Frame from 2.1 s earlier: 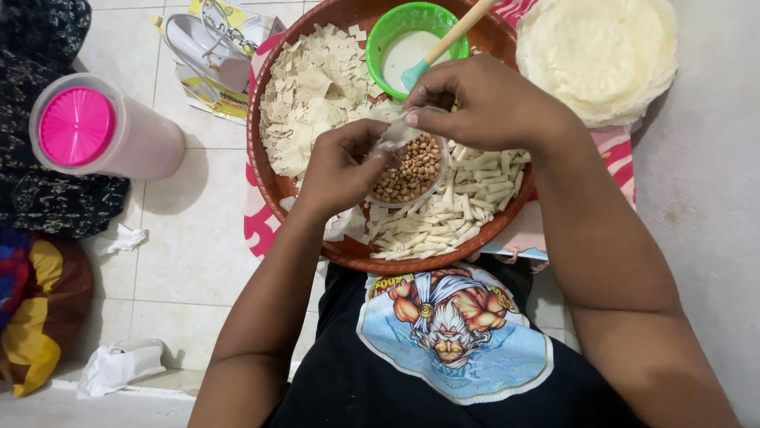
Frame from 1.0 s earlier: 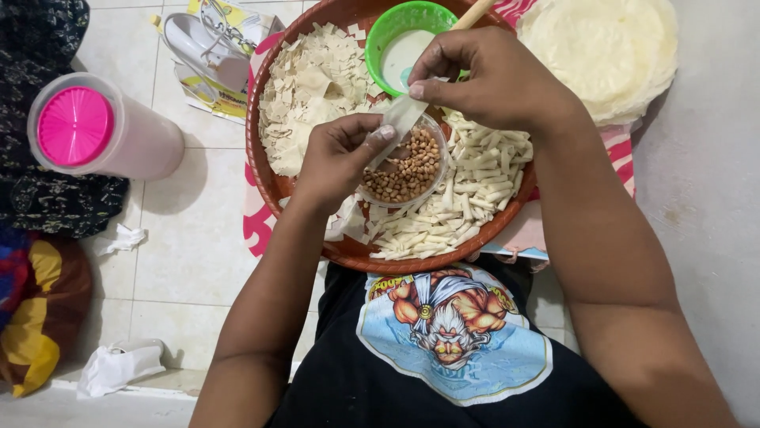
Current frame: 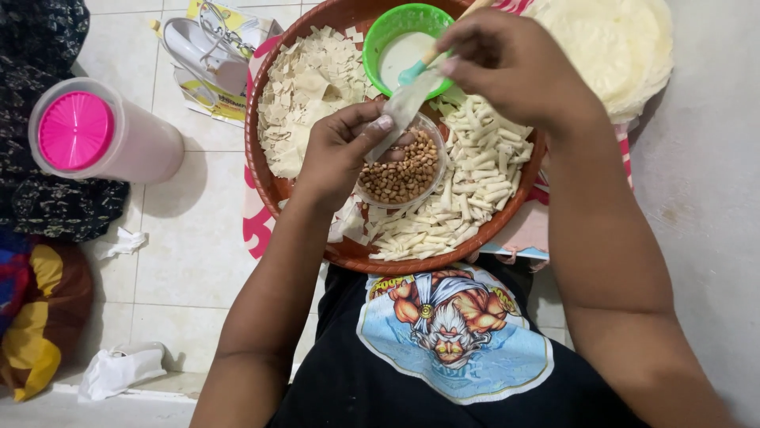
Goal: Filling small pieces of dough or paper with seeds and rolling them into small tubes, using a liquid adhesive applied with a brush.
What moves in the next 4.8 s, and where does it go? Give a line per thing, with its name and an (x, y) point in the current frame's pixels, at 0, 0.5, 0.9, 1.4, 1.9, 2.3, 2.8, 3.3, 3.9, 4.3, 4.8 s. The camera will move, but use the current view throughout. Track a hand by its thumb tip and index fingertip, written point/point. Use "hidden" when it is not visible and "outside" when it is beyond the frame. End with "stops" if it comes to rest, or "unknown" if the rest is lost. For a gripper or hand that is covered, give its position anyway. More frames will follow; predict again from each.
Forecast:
thin translucent dough wrapper piece: (404, 111) (391, 116) (421, 136) (416, 141) (413, 148) (419, 149) (434, 172) (434, 178) (432, 183) (414, 162) (391, 146)
black and orange scissors: hidden (567, 197) (570, 200) (574, 210) (592, 210) (558, 236) (472, 232) (462, 221) (461, 220) (530, 214) (562, 205)
left hand: (385, 125)/(392, 108) (384, 134)/(379, 100) (400, 160)/(404, 138) (390, 150)/(397, 132) (387, 153)/(393, 137) (402, 175)/(413, 130) (404, 207)/(434, 150) (407, 213)/(442, 158) (408, 215)/(446, 163) (391, 192)/(419, 142) (375, 176)/(394, 126)
right hand: (444, 72)/(440, 50) (580, 202)/(587, 188) (591, 235)/(600, 201) (587, 238)/(593, 211) (596, 244)/(616, 220) (562, 269)/(547, 213) (491, 273)/(465, 225) (481, 265)/(461, 222) (477, 265)/(462, 233) (536, 246)/(535, 204) (579, 231)/(580, 218)

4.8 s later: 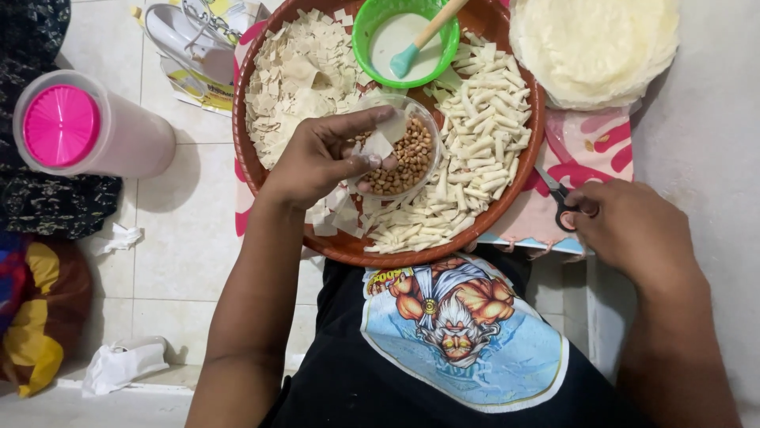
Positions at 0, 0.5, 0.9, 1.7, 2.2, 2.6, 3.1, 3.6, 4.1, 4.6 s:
thin translucent dough wrapper piece: (384, 137) (390, 166) (378, 157) (366, 104) (367, 111) (377, 124) (380, 115) (378, 116) (379, 123) (387, 139)
small dough wrapper scrap: hidden (404, 163) (419, 121) (376, 151) (376, 151) (376, 151) hidden hidden hidden hidden
left hand: (367, 168)/(386, 116) (365, 188)/(384, 150) (360, 172)/(385, 135) (347, 114)/(346, 107) (353, 117)/(355, 108) (370, 121)/(369, 115) (370, 127)/(358, 96) (371, 136)/(355, 90) (376, 132)/(358, 100) (382, 145)/(366, 118)
right hand: (577, 222)/(578, 209) (419, 167)/(416, 113) (433, 117)/(430, 106) (392, 126)/(390, 124) (400, 131)/(398, 121) (390, 133)/(390, 124) (401, 122)/(394, 114) (397, 119)/(397, 113) (395, 124)/(396, 116) (402, 143)/(405, 132)

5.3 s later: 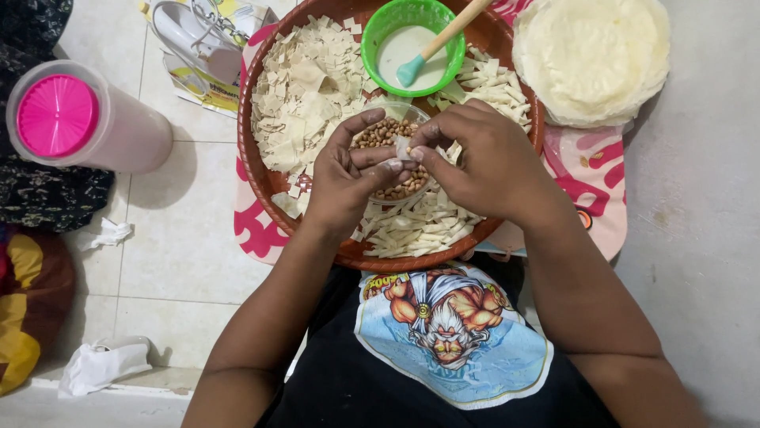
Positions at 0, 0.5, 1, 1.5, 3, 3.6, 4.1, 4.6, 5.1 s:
thin translucent dough wrapper piece: (403, 150) (403, 153) (399, 143) (401, 144) (387, 153) (398, 173) (400, 183) (398, 178) (395, 167)
left hand: (392, 168)/(376, 117) (397, 160)/(375, 120) (394, 151)/(371, 121) (389, 159)/(369, 120) (363, 144)/(368, 97) (371, 167)/(377, 112) (369, 177)/(385, 121) (386, 165)/(392, 111) (391, 152)/(392, 97)
right hand: (422, 151)/(419, 146) (421, 155)/(421, 150) (411, 147)/(410, 140) (422, 147)/(419, 145) (539, 381)/(553, 397) (421, 167)/(394, 138) (413, 176)/(394, 158) (409, 168)/(401, 158) (411, 154)/(400, 146)

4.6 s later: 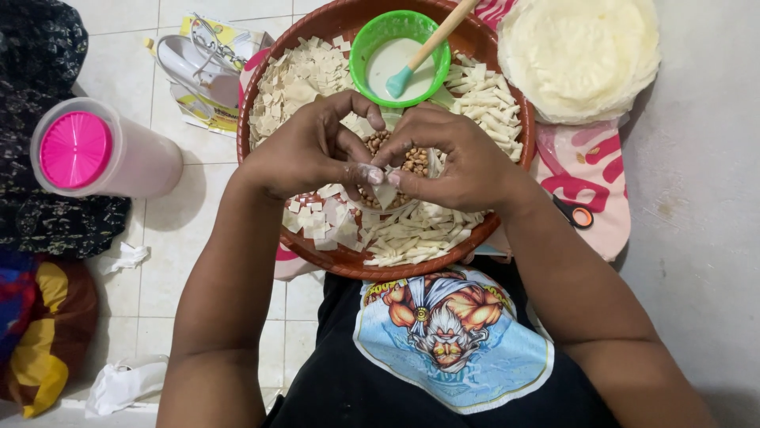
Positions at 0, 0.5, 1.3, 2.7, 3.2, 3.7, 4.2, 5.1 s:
thin translucent dough wrapper piece: (385, 189) (381, 179) (384, 166) (374, 107) (369, 82) (359, 63) (370, 51) (372, 43)
teal brush with wooden handle: (431, 45) (431, 45) (431, 45) (431, 45) (427, 48) (419, 49) (423, 43) (436, 65)
left hand: (374, 178)/(377, 127) (377, 165)/(376, 114) (383, 153)/(377, 117) (361, 91)/(346, 69) (357, 76)/(336, 55) (349, 56)/(324, 33) (372, 50)/(355, 26) (344, 40)/(337, 30)
right hand: (393, 179)/(385, 170) (394, 165)/(383, 159) (396, 157)/(394, 143) (500, 53)/(542, 9) (476, 13)/outside (450, 5)/outside outside (456, 65)/(506, 15)

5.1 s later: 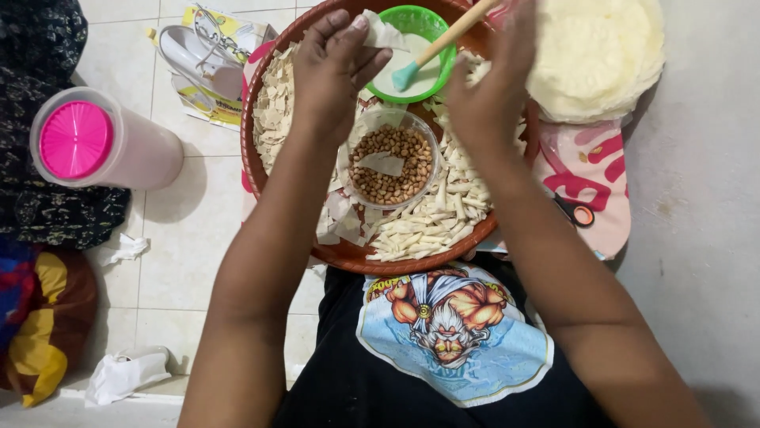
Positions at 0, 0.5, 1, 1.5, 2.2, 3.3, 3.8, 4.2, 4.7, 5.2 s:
thin translucent dough wrapper piece: (382, 33) (401, 52) (401, 80) (404, 78) (416, 127) (414, 136) stops
left hand: (355, 29)/(348, 20) (373, 51)/(360, 39) (383, 89)/(367, 76) (390, 97)/(371, 83) (400, 116)/(394, 92) (402, 128)/(390, 94) (408, 128)/(391, 97) (406, 131)/(392, 99) stops
right hand: (464, 58)/(514, 7) (435, 113)/(425, 44) (418, 121)/(409, 88) (428, 120)/(410, 92) (421, 117)/(418, 109) (429, 124)/(425, 113) (430, 125)/(426, 113) (432, 132)/(430, 117) (431, 136)/(427, 118) (425, 133)/(425, 116)

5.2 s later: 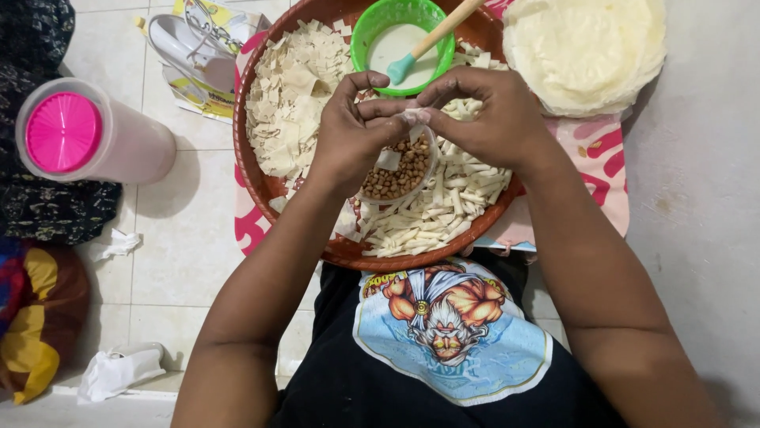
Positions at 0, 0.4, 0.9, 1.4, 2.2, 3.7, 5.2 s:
thin translucent dough wrapper piece: (417, 121) (415, 119) (419, 118) (420, 116) (425, 111) (444, 132) (433, 129)
left hand: (404, 121)/(382, 85) (405, 118)/(388, 89) (406, 121)/(389, 89) (409, 122)/(392, 94) (411, 123)/(392, 91) (435, 156)/(413, 88) (428, 147)/(398, 110)
right hand: (423, 120)/(424, 103) (428, 119)/(430, 102) (433, 123)/(429, 108) (433, 123)/(436, 108) (435, 123)/(438, 107) (446, 142)/(450, 129) (446, 128)/(439, 124)

